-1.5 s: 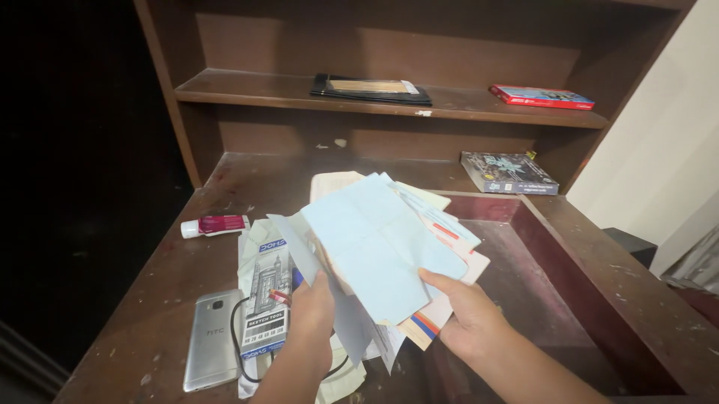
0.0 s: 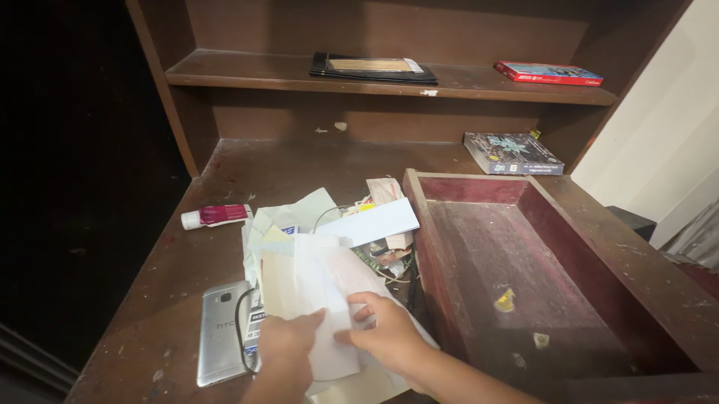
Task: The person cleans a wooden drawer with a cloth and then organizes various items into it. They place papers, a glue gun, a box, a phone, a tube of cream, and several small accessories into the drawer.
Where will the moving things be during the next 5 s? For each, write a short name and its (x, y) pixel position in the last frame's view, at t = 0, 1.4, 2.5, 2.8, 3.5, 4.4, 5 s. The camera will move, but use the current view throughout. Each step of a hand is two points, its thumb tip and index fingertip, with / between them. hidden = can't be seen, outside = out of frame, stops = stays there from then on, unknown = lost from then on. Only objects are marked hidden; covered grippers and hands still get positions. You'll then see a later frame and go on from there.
stack of small papers and envelopes: (331, 314) (607, 252) (500, 237) (495, 235) (513, 235) (491, 195) (491, 195)
stack of large white and cream sheets: hidden (369, 332) (369, 332) (369, 332) (369, 332) (361, 322) (378, 301)
sketch tool box: (256, 320) (256, 320) (256, 320) (256, 320) (256, 320) (305, 247) (321, 243)
blue glue gun: (327, 272) (327, 272) (327, 272) (327, 272) (327, 272) (343, 267) (357, 256)
left hand: (324, 310)/(305, 313) (529, 280)/(457, 209) (432, 296)/(416, 272) (438, 295)/(422, 276) (392, 302)/(374, 281) (332, 287)/(308, 267) (362, 277)/(311, 251)
right hand: (338, 333)/(348, 303) (564, 280)/(569, 238) (492, 245)/(483, 232) (479, 240)/(494, 224) (461, 283)/(457, 254) (389, 286)/(404, 288) (387, 273)/(387, 275)

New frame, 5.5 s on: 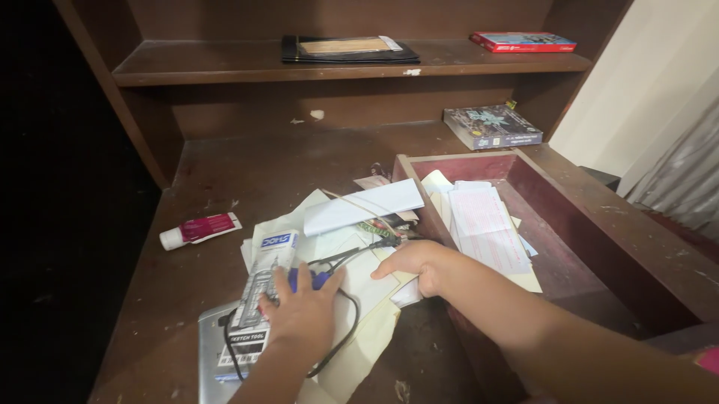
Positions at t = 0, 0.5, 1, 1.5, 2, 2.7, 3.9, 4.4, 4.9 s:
stack of small papers and envelopes: (481, 227) (481, 227) hidden hidden hidden (498, 234) (710, 142) (624, 275) (544, 301)
stack of large white and cream sheets: (365, 303) (394, 269) (514, 257) (598, 230) (589, 279) (515, 332) (556, 302) (557, 352) (588, 369)
sketch tool box: (261, 297) (291, 366) stops
blue glue gun: (309, 281) (306, 261) (311, 265) (317, 348) stops
left hand: (319, 320)/(340, 270) (307, 304)/(327, 251) (316, 304)/(329, 264) (415, 206)/(397, 232) (524, 258)/(466, 243) (441, 319)/(394, 298) (475, 271)/(437, 240) (454, 269)/(433, 258) (447, 296)/(423, 257)
right hand: (374, 275)/(371, 269) (416, 241)/(400, 224) (540, 223)/(522, 218) (651, 217)/(611, 205) (598, 262)/(566, 250) (461, 242)/(465, 240) (640, 145)/(603, 148) (547, 255)/(516, 255) (500, 267)/(510, 252)

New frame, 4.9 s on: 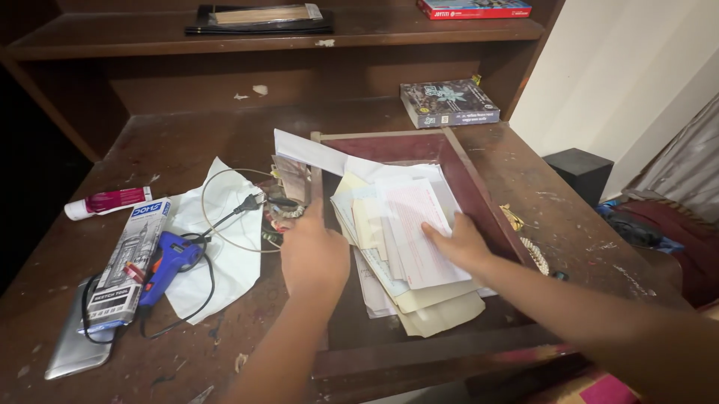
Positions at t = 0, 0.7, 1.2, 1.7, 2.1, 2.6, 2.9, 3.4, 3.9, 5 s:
stack of small papers and envelopes: (404, 241) (403, 237) (403, 237) (403, 237) (403, 237) (390, 222) (385, 218) (375, 215) (375, 210) (419, 199)
stack of large white and cream sheets: (427, 309) (427, 309) (427, 309) (427, 309) (427, 309) (427, 309) (427, 309) (422, 241) (411, 208) (411, 208)
long folded white paper: (320, 154) (320, 154) (320, 102) (420, 127) (378, 130) stops
crumpled pale green sheet: (213, 241) (213, 241) (213, 241) (213, 241) (213, 241) (213, 241) (213, 241) (213, 241) (213, 241) (245, 208)
blue glue gun: (172, 260) (172, 260) (172, 260) (172, 260) (172, 260) (172, 260) (172, 260) (172, 260) (172, 260) (206, 220)
left hand: (329, 235)/(320, 202) (311, 238)/(300, 212) (292, 244)/(283, 221) (341, 234)/(333, 209) (340, 241)/(332, 216) (334, 248)/(327, 223) (320, 254)/(312, 229) (314, 257)/(306, 232) (313, 259)/(304, 237) (210, 234)/(208, 217)
right hand: (424, 227)/(447, 217) (358, 198)/(362, 191) (343, 168)/(342, 128) (417, 133)/(427, 125) (432, 212)/(450, 199) (376, 259)/(423, 219) (398, 303)/(407, 221) (371, 289)/(354, 256) (380, 266)/(380, 215) (289, 223)/(290, 215)

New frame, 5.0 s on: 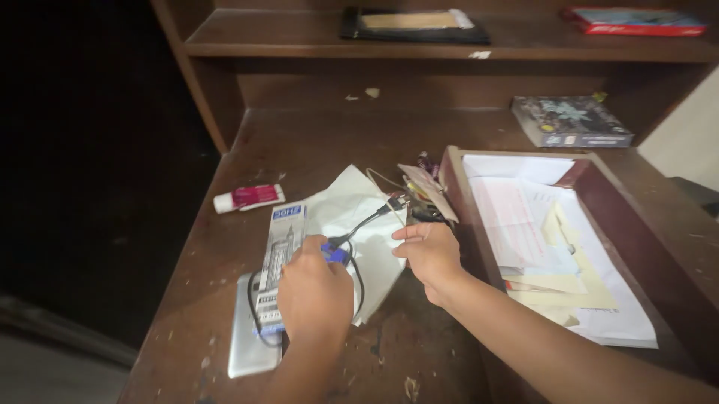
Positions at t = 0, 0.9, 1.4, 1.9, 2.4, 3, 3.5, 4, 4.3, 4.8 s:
crumpled pale green sheet: (359, 236) (595, 115) (562, 222) (546, 240) (565, 252) (564, 237) stops
sketch tool box: (279, 264) (279, 264) (279, 264) (279, 264) (279, 264) (301, 282) (299, 261) (379, 177) (516, 192) (619, 230)
blue glue gun: (330, 254) (362, 292) stops
left hand: (329, 267)/(323, 244) (420, 166)/(416, 178) (555, 255)/(541, 214) (543, 315)/(521, 261) (517, 292)/(503, 228) (336, 279)/(304, 242) (317, 288)/(269, 258) (406, 191)/(396, 197) (497, 204)/(476, 201) (536, 274)/(508, 260)
right hand: (398, 252)/(396, 241) outside (611, 283)/(624, 271) (543, 289)/(547, 251) (539, 267)/(548, 230) (438, 279)/(438, 255) (404, 280)/(403, 260) (407, 215)/(389, 221) (530, 240)/(517, 230) (638, 256)/(636, 250)

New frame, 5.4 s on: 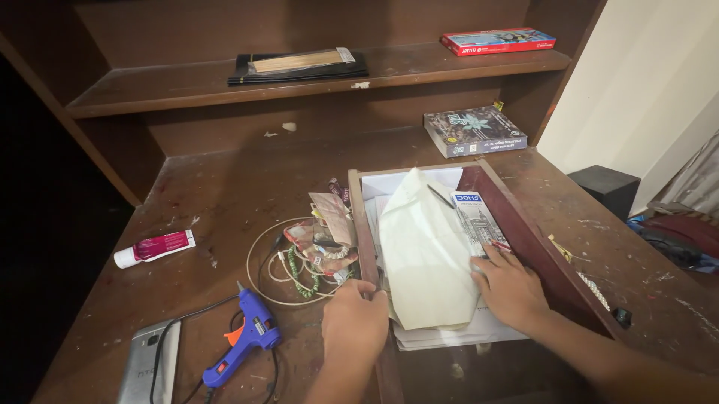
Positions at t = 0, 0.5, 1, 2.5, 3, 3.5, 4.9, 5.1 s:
blue glue gun: (250, 333) (219, 352) (246, 330) (430, 214) (534, 264) (524, 325) (470, 343) (470, 343)
left hand: (380, 294)/(368, 289) (267, 326)/(257, 317) (267, 384)/(238, 346) (444, 250)/(429, 239) (518, 313)/(488, 246) (477, 377)/(501, 321) (294, 336)/(299, 325) (310, 317)/(300, 309)
right hand: (475, 277)/(475, 260) (337, 276)/(336, 261) (289, 345)/(290, 326) (468, 203)/(446, 213) (531, 251)/(508, 230) (522, 325)/(549, 313) (438, 317)/(437, 295) (414, 301)/(410, 280)

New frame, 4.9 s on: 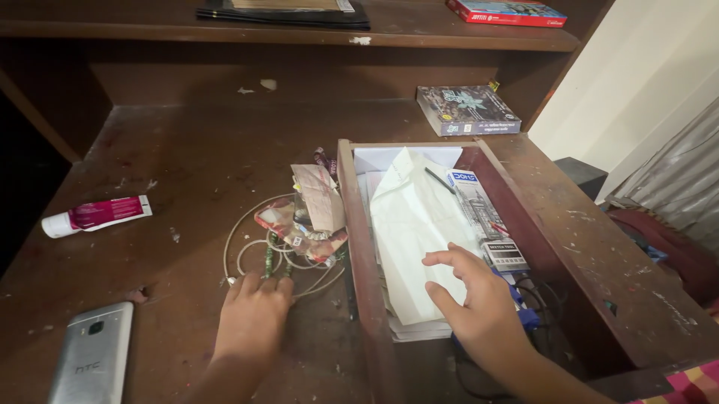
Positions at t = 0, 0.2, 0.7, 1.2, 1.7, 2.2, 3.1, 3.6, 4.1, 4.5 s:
wooden drawer: (461, 258) (461, 258) (461, 258) (461, 258) (461, 258) (461, 258) (455, 248) (468, 238) (463, 241) (463, 241)
coiled wire loop: (281, 247) (284, 240) (278, 226) (273, 229) (260, 237) (248, 244) (257, 261) (220, 259) (289, 199) (311, 163)
tangle of small accessories: (306, 222) (306, 222) (311, 212) (300, 210) (290, 222) (266, 227) (252, 251) (225, 248) (251, 243) (270, 256)
left hand: (276, 306)/(281, 294) (294, 286)/(284, 278) (302, 227)/(293, 224) (287, 256)/(277, 253) (268, 276)/(261, 273) (257, 259)/(246, 259) (310, 279)/(329, 233) (260, 266)/(251, 248) (298, 206)/(283, 206) (297, 113)/(303, 152)
right hand: (430, 284)/(429, 263) (407, 269)/(403, 247) (369, 257)/(365, 237) (321, 255)/(311, 216) (300, 251)/(280, 208) (265, 249)/(260, 232) (352, 222)/(375, 218) (366, 218)/(388, 218) (355, 186)/(359, 157) (329, 173)/(331, 162)

